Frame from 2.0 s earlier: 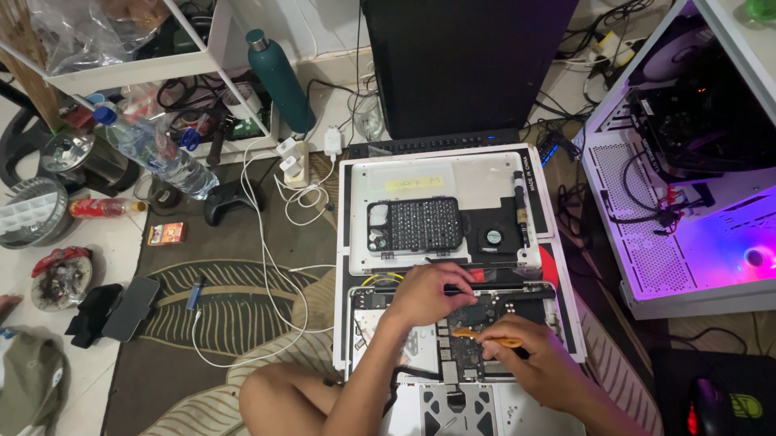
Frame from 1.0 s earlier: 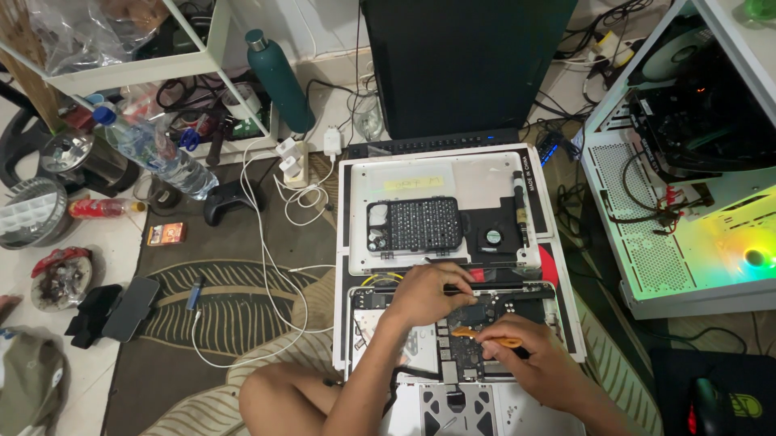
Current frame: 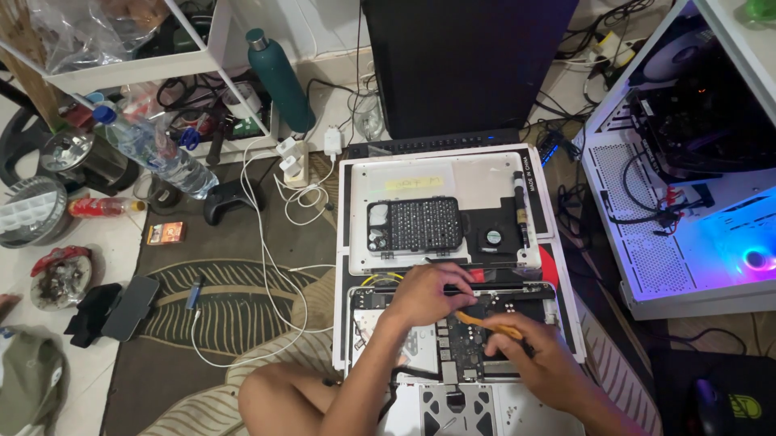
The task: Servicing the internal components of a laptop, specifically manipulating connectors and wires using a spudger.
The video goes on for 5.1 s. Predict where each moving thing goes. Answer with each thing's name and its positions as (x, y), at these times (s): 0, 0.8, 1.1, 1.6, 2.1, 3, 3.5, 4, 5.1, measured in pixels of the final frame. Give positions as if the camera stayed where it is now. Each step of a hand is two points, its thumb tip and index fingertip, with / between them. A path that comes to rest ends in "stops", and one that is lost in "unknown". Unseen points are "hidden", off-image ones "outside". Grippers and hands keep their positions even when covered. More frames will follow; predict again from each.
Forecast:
small orange-handled brush: (489, 326) (502, 323) (494, 325) (489, 326) (486, 337) (484, 361) (484, 360) (483, 374) (487, 353)
left hand: (470, 301)/(470, 297) (448, 325)/(453, 317) (452, 318)/(457, 312) (451, 311)/(454, 309) (448, 310)/(451, 306) (452, 313)/(452, 309) stops
right hand: (499, 342)/(483, 326) (515, 336)/(500, 327) (504, 340)/(493, 330) (499, 344)/(486, 331) (498, 349)/(485, 344) (495, 371)/(488, 369) (491, 372)/(484, 369) (493, 374)/(485, 384) (496, 360)/(485, 358)

